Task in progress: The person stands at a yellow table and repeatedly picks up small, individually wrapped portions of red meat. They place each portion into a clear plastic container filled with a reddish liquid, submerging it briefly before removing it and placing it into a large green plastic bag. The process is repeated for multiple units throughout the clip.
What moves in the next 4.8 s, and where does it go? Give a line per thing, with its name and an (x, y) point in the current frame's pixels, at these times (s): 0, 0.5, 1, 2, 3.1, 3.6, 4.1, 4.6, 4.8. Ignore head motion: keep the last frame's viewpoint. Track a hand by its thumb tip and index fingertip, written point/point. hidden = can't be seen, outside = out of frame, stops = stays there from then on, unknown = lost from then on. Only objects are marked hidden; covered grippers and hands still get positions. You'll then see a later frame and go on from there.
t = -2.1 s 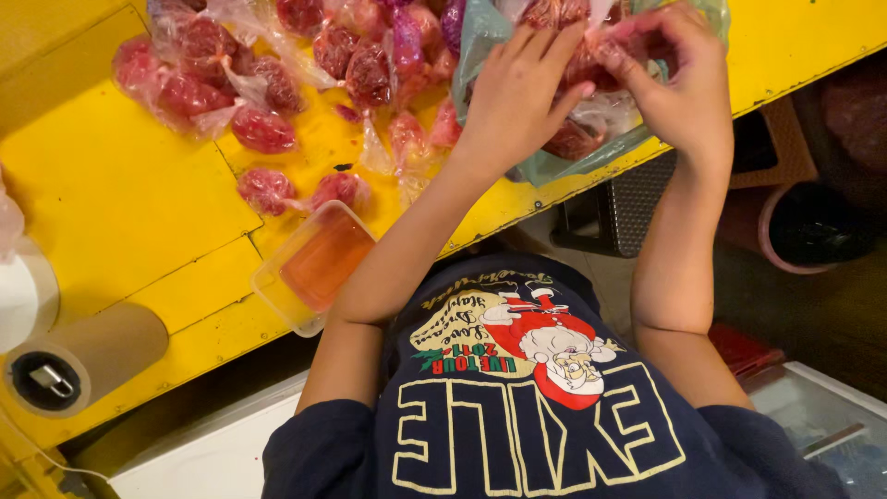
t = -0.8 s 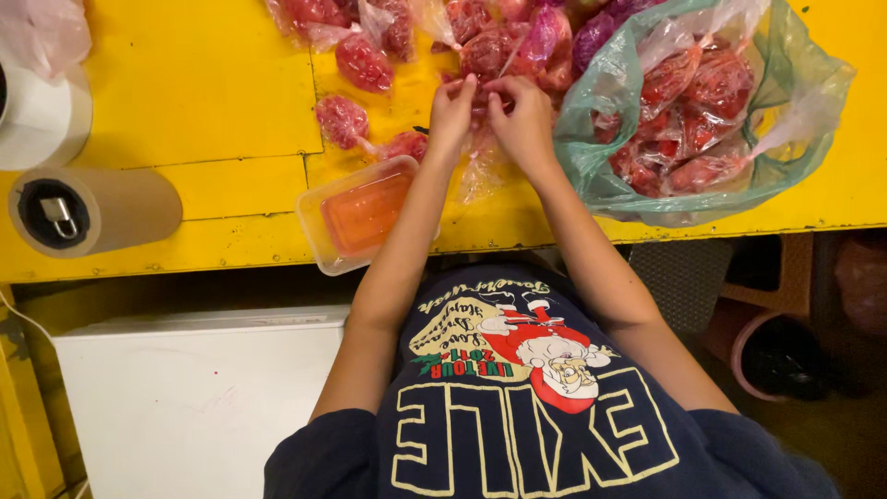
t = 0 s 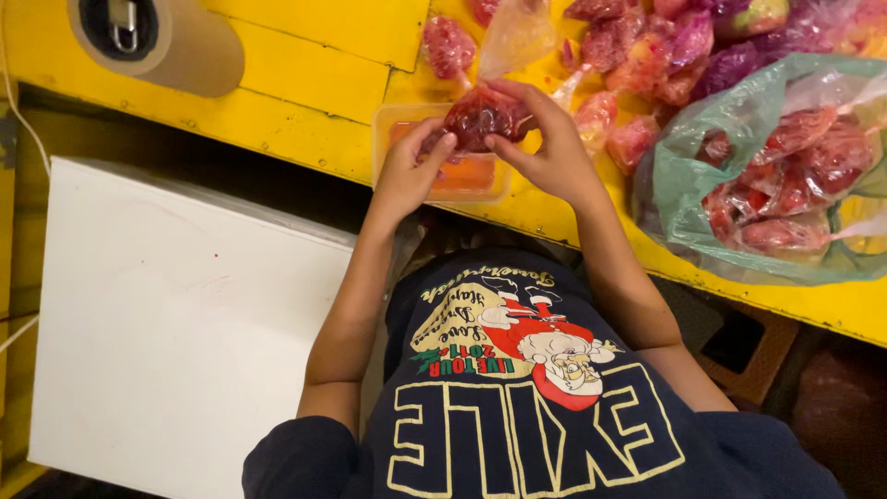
plastic-wrapped red meat portion: (485, 118) (450, 142) (461, 138) (471, 145) (460, 128) (466, 115) (467, 119) (480, 122) (482, 123)
left hand: (449, 142)/(453, 126) (451, 160)/(435, 113) (468, 163)/(436, 118) (461, 125)/(458, 122) (470, 135)/(455, 110) (479, 115)/(455, 64) (466, 143)/(462, 96) (466, 146)/(473, 99) (468, 146)/(474, 98)
right hand: (492, 143)/(494, 87) (459, 163)/(450, 115) (470, 163)/(468, 122) (479, 130)/(475, 122) (486, 153)/(492, 131) (487, 126)/(489, 101) (484, 133)/(481, 82) (487, 142)/(492, 96) (491, 141)/(495, 96)

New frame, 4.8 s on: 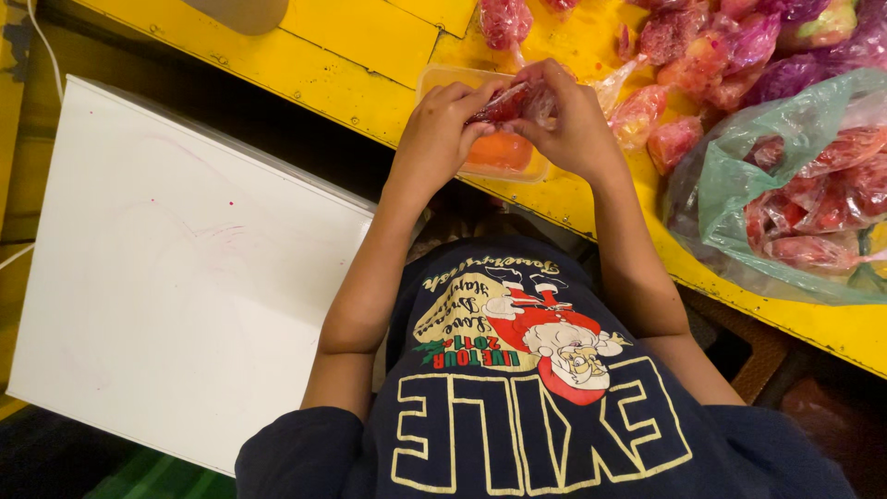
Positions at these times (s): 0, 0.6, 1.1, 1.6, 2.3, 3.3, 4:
plastic-wrapped red meat portion: (504, 105) (532, 89) (713, 152) (878, 203) (837, 203) stops
plastic-wrapped red meat portion: (671, 32) (671, 32) (671, 32) (671, 32) (671, 32) (637, 85) (559, 124)
left hand: (488, 129)/(502, 78) (491, 78)/(490, 85) (687, 105)/(669, 118) (840, 217)/outside (780, 193)/(827, 166) (569, 117)/(577, 72) (531, 157)/(531, 110)
right hand: (512, 126)/(523, 78) (561, 106)/(591, 44) (700, 172)/(782, 128) outside (801, 191)/(847, 170) (632, 81)/(647, 60) (630, 71)/(620, 55)

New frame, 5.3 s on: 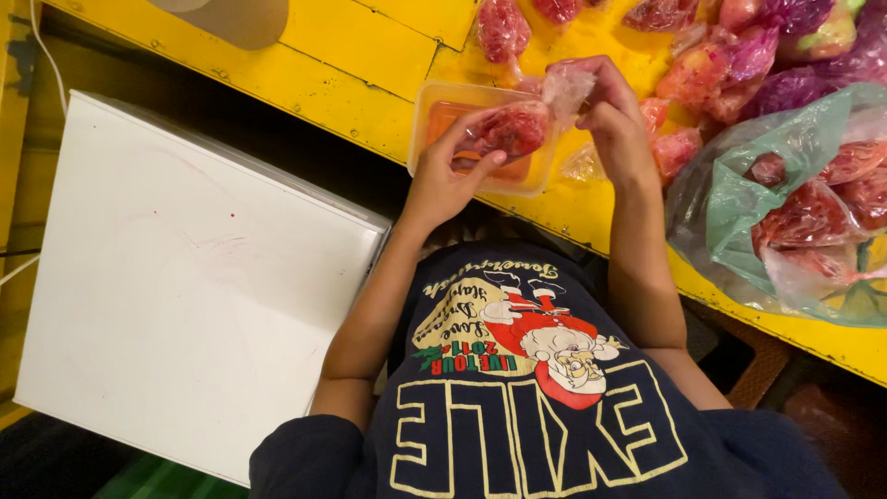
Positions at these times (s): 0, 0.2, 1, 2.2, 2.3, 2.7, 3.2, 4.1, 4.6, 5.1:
plastic-wrapped red meat portion: (511, 130) (490, 128) (485, 138) (486, 140) (486, 140) (486, 140) (485, 141) (488, 138) (491, 137) (585, 143)
left hand: (503, 155)/(497, 110) (482, 149)/(479, 105) (467, 140)/(480, 122) (468, 140)/(479, 130) (465, 136)/(478, 128) (465, 137)/(476, 130) (462, 141)/(473, 133) (471, 141)/(478, 123) (474, 137)/(479, 124) (554, 131)/(566, 110)
right hand: (575, 117)/(569, 65) (522, 154)/(531, 60) (492, 146)/(495, 126) (489, 153)/(499, 131) (487, 152)/(495, 130) (487, 152)/(496, 129) (485, 153)/(494, 131) (499, 152)/(498, 129) (496, 148)/(501, 126) (596, 159)/(609, 117)

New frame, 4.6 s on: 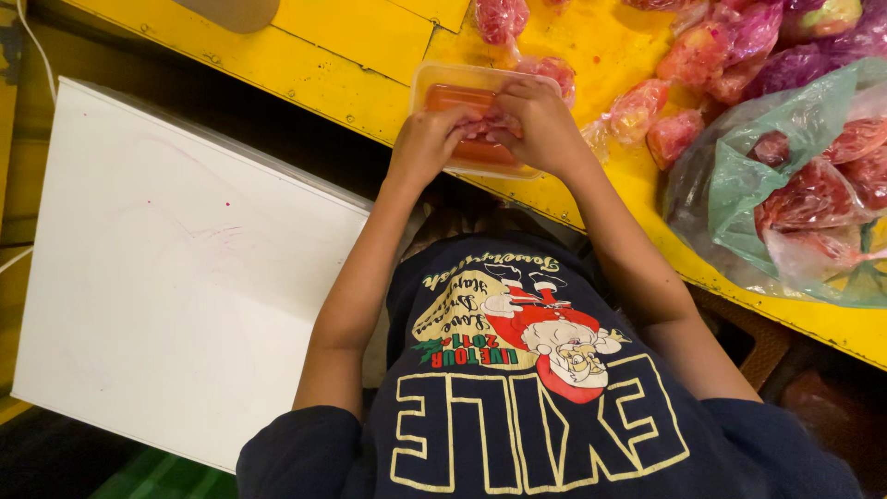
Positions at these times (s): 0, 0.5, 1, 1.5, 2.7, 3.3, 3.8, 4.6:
plastic-wrapped red meat portion: (485, 129) (571, 128) (782, 173) (847, 168) (821, 206) (837, 227) (799, 233) (799, 233)
left hand: (469, 129)/(473, 117) (548, 120)/(559, 98) (794, 147)/(812, 136) (883, 131)/(872, 110) (811, 217)/(856, 198) (820, 224)/(875, 209) (827, 186)/(882, 162) (483, 42)/(486, 9)
right hand: (491, 140)/(496, 117) (591, 147)/(604, 103) (813, 183)/(826, 175) outside (801, 226)/(851, 184) (803, 244)/(879, 201) outside (526, 57)/(535, 22)

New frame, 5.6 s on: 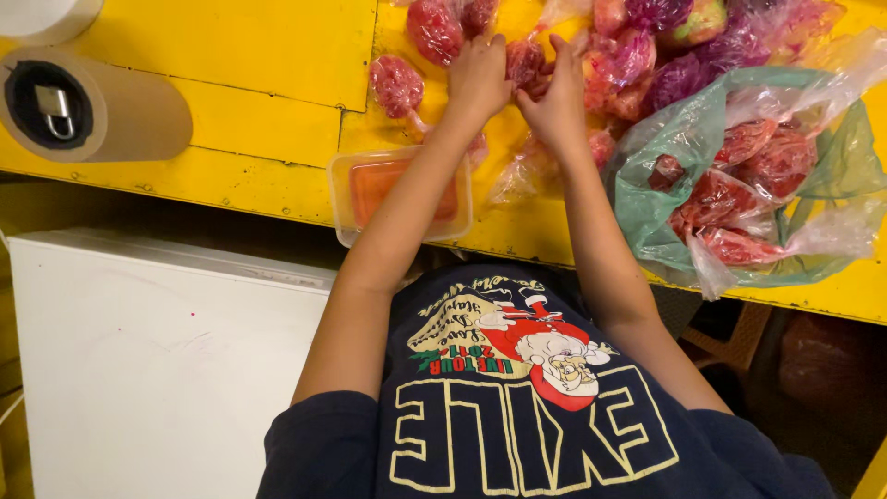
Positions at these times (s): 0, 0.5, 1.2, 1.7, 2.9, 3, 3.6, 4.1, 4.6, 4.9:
plastic-wrapped red meat portion: (525, 62) (439, 120) (414, 198) (417, 195) (415, 196) (417, 194) (417, 192) (417, 194) (412, 193) (419, 188)
left hand: (513, 85)/(500, 45) (441, 146)/(424, 102) (411, 196)/(398, 175) (410, 185)/(409, 174) (415, 187)/(396, 173) (413, 187)/(394, 175) (403, 183)/(393, 170) (395, 178)/(386, 163) (403, 178)/(405, 167) (414, 187)/(415, 160)
right hand: (520, 93)/(553, 43) (483, 125)/(488, 92) (423, 197)/(415, 168) (427, 184)/(425, 174) (424, 187)/(424, 166) (426, 185)/(429, 174) (426, 188)/(422, 167) (426, 217)/(413, 179) (419, 187)/(427, 161) (421, 174)/(425, 159)

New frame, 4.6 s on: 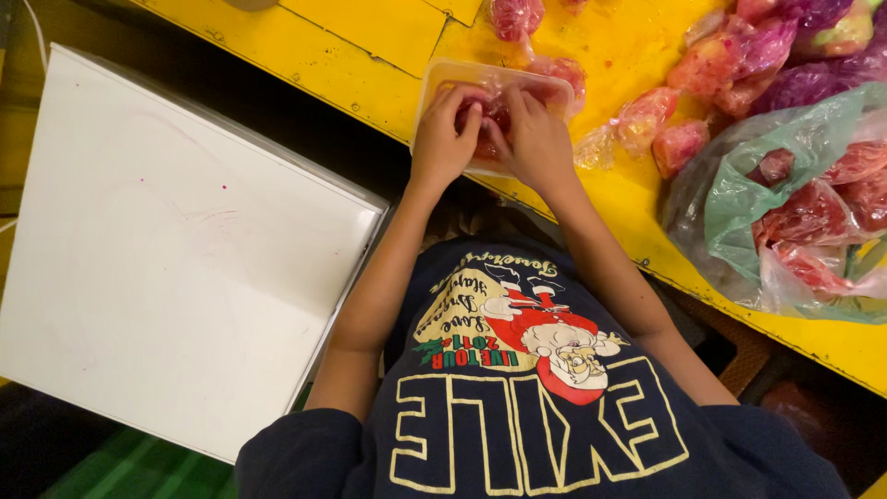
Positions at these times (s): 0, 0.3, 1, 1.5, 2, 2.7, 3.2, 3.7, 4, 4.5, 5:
plastic-wrapped red meat portion: (484, 126) (486, 124) (500, 116) (504, 118) (498, 122) (512, 104) (509, 99) (492, 109) (474, 114) (486, 117) (493, 114)
left hand: (476, 108)/(481, 96) (477, 123)/(486, 93) (488, 115)/(481, 89) (477, 117)/(477, 125) (500, 125)/(488, 91) (516, 111)/(510, 63) (514, 110)/(509, 62) (496, 116)/(492, 72) (477, 130)/(478, 86) (483, 116)/(476, 82) (490, 123)/(486, 86)
right hand: (486, 122)/(503, 96) (490, 110)/(499, 94) (550, 94)/(553, 88) (534, 122)/(537, 120) (534, 120)/(538, 118) (496, 142)/(507, 71) (494, 139)/(498, 75) (504, 144)/(505, 82) (523, 109)/(515, 91) (507, 112)/(505, 100) (521, 100)/(531, 98)

